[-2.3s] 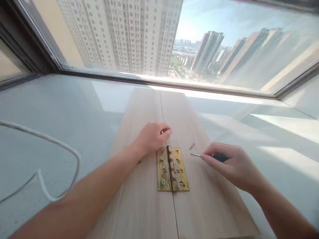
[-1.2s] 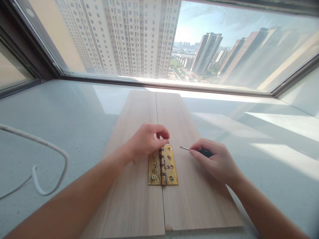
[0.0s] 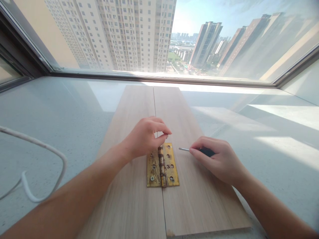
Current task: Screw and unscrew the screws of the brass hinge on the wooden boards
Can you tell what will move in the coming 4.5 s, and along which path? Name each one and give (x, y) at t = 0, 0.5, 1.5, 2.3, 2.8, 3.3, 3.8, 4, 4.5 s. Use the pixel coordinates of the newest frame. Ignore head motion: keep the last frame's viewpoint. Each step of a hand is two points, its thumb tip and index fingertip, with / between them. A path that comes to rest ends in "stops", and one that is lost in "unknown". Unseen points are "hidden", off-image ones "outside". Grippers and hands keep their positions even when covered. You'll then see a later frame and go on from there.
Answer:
small screwdriver with dark handle: (199, 151) (195, 161) (197, 155) stops
small silver screw: (167, 137) (169, 134) (172, 145) stops
left hand: (166, 135)/(172, 136) (167, 132)/(171, 133) (170, 144)/(174, 147) stops
right hand: (193, 150)/(192, 154) (189, 160)/(195, 166) (191, 154)/(193, 160) stops

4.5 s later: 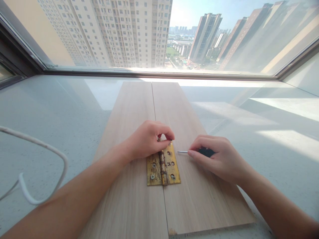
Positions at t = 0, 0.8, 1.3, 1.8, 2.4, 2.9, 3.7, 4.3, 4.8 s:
small screwdriver with dark handle: (198, 152) (214, 138) (213, 138) (210, 140) (210, 141) (209, 142) (208, 144) stops
small silver screw: (171, 141) (151, 111) (159, 117) (172, 141) stops
left hand: (168, 141)/(173, 142) (147, 110)/(151, 107) (156, 117)/(160, 116) (169, 140)/(173, 141) stops
right hand: (192, 151)/(193, 156) (212, 127)/(209, 135) (212, 130)/(211, 136) (207, 132)/(206, 141) (203, 136)/(203, 143) (201, 138)/(202, 145) (199, 139)/(201, 146) stops

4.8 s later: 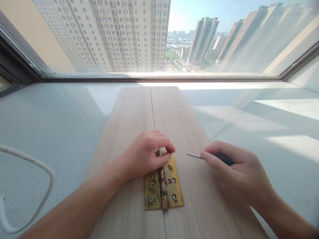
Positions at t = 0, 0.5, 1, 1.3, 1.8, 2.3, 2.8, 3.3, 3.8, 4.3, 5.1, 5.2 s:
small screwdriver with dark handle: (213, 159) (213, 158) (201, 156) (187, 147) (183, 145) hidden hidden hidden hidden hidden (170, 149) (171, 150)
left hand: (169, 153)/(175, 155) (169, 153)/(175, 154) (169, 155)/(174, 155) (166, 155)/(174, 155) (166, 155)/(175, 155) (164, 154)/(170, 157) (166, 154)/(171, 155) (167, 154)/(172, 155) (166, 154)/(168, 157) stops
right hand: (202, 153)/(205, 161) (201, 153)/(205, 160) (192, 156)/(196, 162) (184, 147)/(191, 154) (185, 143)/(197, 150) (182, 143)/(184, 153) (182, 143)/(182, 152) (184, 143)/(184, 153) (182, 143)/(182, 152) (182, 141)/(183, 150) (178, 143)/(185, 150) (179, 144)/(184, 151)

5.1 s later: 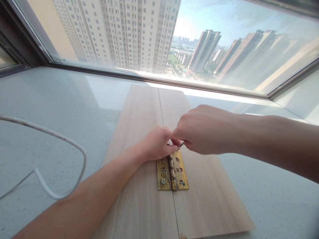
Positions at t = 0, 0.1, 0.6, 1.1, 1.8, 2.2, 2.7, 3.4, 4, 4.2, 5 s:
right hand: (191, 138)/(197, 144) (192, 139)/(195, 145) (192, 140)/(196, 145) (193, 139)/(196, 145) (189, 143)/(190, 146) (190, 144)/(191, 146) (190, 144)/(193, 147) (190, 144)/(194, 148) (189, 143)/(193, 148) (189, 144)/(191, 148) (186, 144)/(187, 143)

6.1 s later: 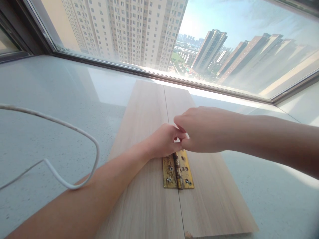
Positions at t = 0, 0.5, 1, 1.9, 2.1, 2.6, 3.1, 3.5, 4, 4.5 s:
left hand: (183, 146)/(187, 149) (190, 149)/(191, 149) (187, 148)/(188, 151) stops
right hand: (186, 141)/(191, 139) (205, 140)/(214, 147) (210, 141)/(216, 151) (197, 142)/(203, 146) (199, 141)/(205, 144) (195, 142)/(202, 147) (200, 142)/(206, 149) (210, 140)/(207, 145) (202, 143)/(207, 147) (201, 142)/(203, 147)

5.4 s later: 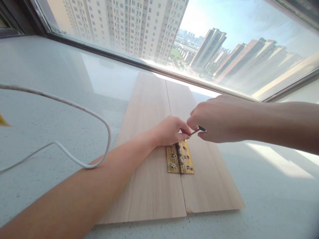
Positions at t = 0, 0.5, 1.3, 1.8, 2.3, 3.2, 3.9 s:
small screwdriver with dark handle: hidden (197, 129) (195, 130) (206, 124) (206, 119) (209, 120) (209, 120)
left hand: (189, 136)/(191, 138) (190, 140)/(190, 138) (189, 138)/(191, 138) (191, 138)/(192, 137) (196, 135)/(193, 134) (197, 135)/(196, 134) (199, 133)/(196, 135)

